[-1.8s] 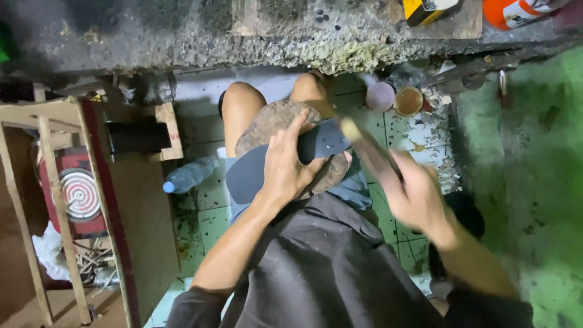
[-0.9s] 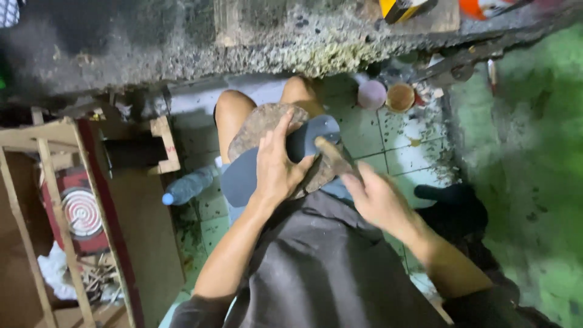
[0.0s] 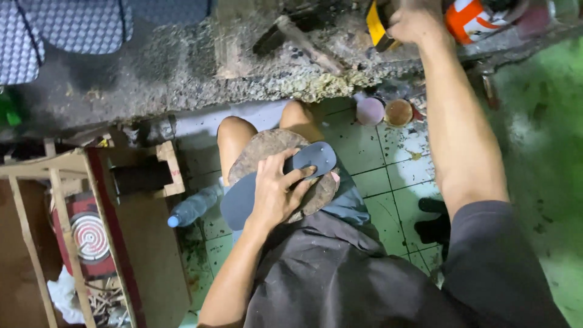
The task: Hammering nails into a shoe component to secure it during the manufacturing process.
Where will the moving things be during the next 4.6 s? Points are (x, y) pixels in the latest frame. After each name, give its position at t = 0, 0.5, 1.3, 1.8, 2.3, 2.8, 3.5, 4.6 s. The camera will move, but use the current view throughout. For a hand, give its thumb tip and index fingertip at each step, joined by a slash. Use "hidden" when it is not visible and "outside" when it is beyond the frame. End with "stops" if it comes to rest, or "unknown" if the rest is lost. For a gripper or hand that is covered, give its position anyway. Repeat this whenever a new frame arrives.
wooden-handled hammer: (302, 40) (302, 40) (302, 40) (289, 37) (399, 224) (343, 168) (347, 179) (320, 49)
dark grey shoe sole: (276, 183) (275, 186) (272, 186) (275, 185) (272, 185) (274, 184) (278, 184) (325, 203)
left hand: (311, 180)/(312, 171) (310, 187)/(296, 159) (308, 186)/(292, 145) (311, 183)/(290, 142) (305, 186)/(280, 137) (308, 187)/(283, 135) (309, 187)/(288, 137) (357, 227)/(380, 210)
right hand: (395, 29)/(396, 24) (370, 52)/(374, 65) (303, 163)/(309, 161) (294, 55)/(314, 43) (353, 199)/(364, 192) (350, 189)/(361, 190) (345, 199)/(366, 207) (352, 207)/(356, 198)

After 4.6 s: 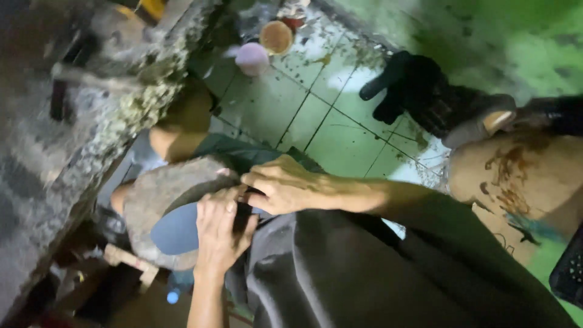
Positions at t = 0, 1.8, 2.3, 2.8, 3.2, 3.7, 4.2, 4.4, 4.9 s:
dark grey shoe sole: hidden hidden hidden (119, 240) (135, 261) (156, 244) (152, 245) (149, 248) (156, 247)
left hand: (259, 211)/(240, 197) (210, 198)/(207, 187) (187, 207)/(186, 194) (10, 270)/(62, 192) (174, 236)/(119, 219) (187, 218)/(149, 201) (185, 210)/(140, 191) (179, 213)/(139, 193) (192, 208)/(146, 191)
right hand: (245, 196)/(243, 184) (278, 115)/(283, 119) unknown

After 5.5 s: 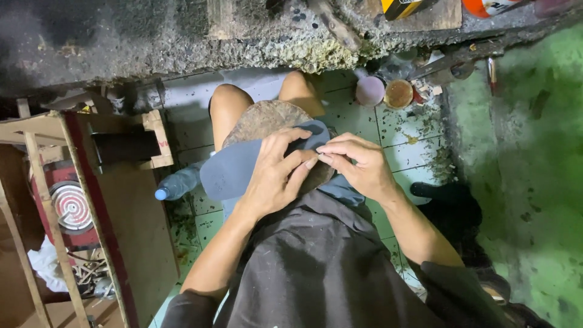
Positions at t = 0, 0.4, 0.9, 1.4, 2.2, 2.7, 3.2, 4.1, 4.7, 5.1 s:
wooden-handled hammer: (332, 20) (332, 20) (332, 20) (332, 20) (328, 168) (458, 213) (381, 171) (346, 42) outside outside
small metal nail: (317, 154) (325, 144) (321, 142) (317, 139) hidden hidden (320, 138) stops
left hand: (312, 161)/(316, 158) (308, 161)/(304, 125) (305, 158)/(298, 115) (304, 157)/(293, 114) (299, 163)/(295, 125) (298, 158)/(294, 123) (302, 154)/(297, 118) (312, 160)/(296, 121) (327, 124)/(296, 126) (320, 162)/(304, 118)
right hand: (322, 153)/(317, 150) (330, 141)/(324, 140) (329, 146)/(320, 146) (324, 88)/(325, 77) (350, 206)/(343, 163) (401, 200)/(413, 188) (415, 212)/(417, 219) (332, 67)/(346, 48) outside outside

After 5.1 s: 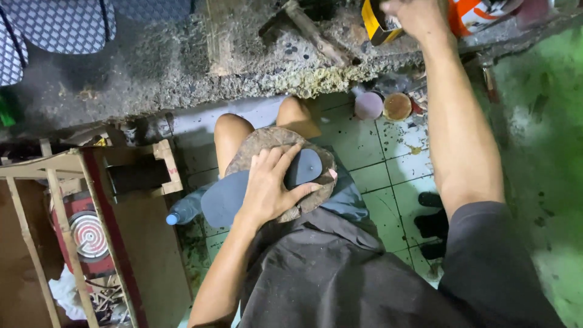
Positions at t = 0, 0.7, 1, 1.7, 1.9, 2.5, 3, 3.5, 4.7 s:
wooden-handled hammer: (311, 30) (311, 30) (311, 30) (311, 30) (311, 30) (312, 112) (439, 226) (324, 187) (314, 45)
small metal nail: hidden (307, 195) (320, 163) (313, 161) (311, 160) (306, 158) (308, 156) hidden hidden
left hand: (318, 186)/(300, 146) (304, 193)/(310, 197) (311, 192)/(297, 164) (300, 187)/(284, 148) (298, 187)/(283, 149) (294, 190)/(280, 150) (295, 189)/(281, 149) (297, 189)/(282, 148) (304, 187)/(307, 163)
right hand: (384, 10)/(393, 11) (312, 191)/(308, 185) (321, 166)/(316, 164) (313, 160)/(313, 163) (312, 159)/(313, 162) (326, 113)/(331, 115) (371, 206)/(373, 220) (336, 192)/(350, 190) (394, 13)/(389, 28)

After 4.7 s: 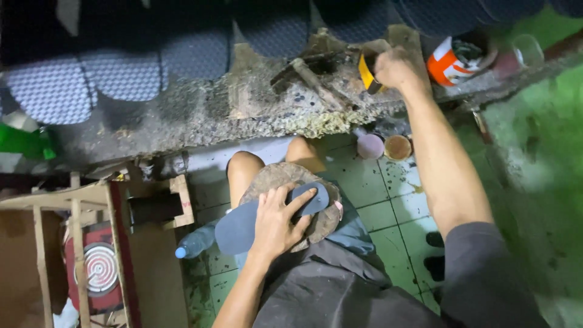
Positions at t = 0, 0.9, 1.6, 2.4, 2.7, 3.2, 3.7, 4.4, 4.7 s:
wooden-handled hammer: (316, 83) (316, 83) (316, 83) (307, 79) (327, 178) (452, 309) (328, 205) (311, 90) (311, 90)
dark grey shoe sole: (271, 217) (276, 209) (274, 207) (277, 208) (274, 210) (277, 209) stops
left hand: (310, 212)/(313, 190) (307, 207)/(298, 168) (307, 207)/(294, 166) (307, 205)/(288, 166) (305, 206)/(285, 163) (307, 207)/(288, 166) (308, 206)/(289, 165) (309, 203)/(295, 166) (310, 205)/(298, 167)
right hand: (384, 67)/(381, 78) (322, 188)/(317, 183) (322, 195)/(315, 193) (308, 87)/(319, 73) (344, 181)/(343, 164) (344, 227)/(352, 218) (350, 225)/(360, 224) (373, 62)/(375, 59) (385, 65)/(393, 69)

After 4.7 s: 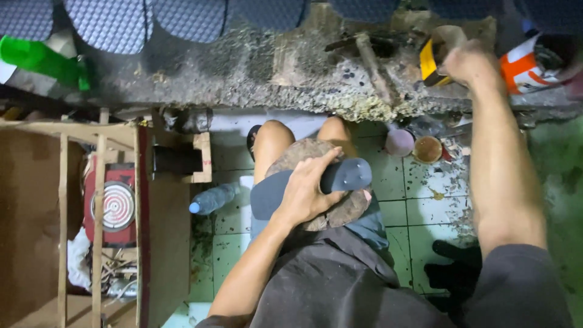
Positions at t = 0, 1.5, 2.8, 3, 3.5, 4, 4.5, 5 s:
wooden-handled hammer: (373, 67) (373, 67) (370, 193) (492, 305) (381, 66) (378, 72) stops
dark grey shoe sole: (310, 187) (304, 192) (304, 192) (307, 187) (309, 192) (310, 198) (338, 202) (464, 291)
small metal nail: (359, 178) hidden hidden (359, 185) (361, 190) hidden hidden hidden
left hand: (342, 192)/(339, 151) (338, 200)/(336, 150) (334, 201)/(326, 147) (336, 199)/(327, 144) (340, 200)/(337, 155) (347, 207)/(349, 175) (357, 215)/(374, 178) (450, 293)/(510, 297)
right hand: (449, 60)/(455, 66) (341, 175)/(348, 178) (362, 213)/(376, 206) (367, 215)/(382, 215) (380, 83)/(391, 91) (342, 207)/(349, 182) (369, 193)/(378, 197) (459, 311)/(461, 305)

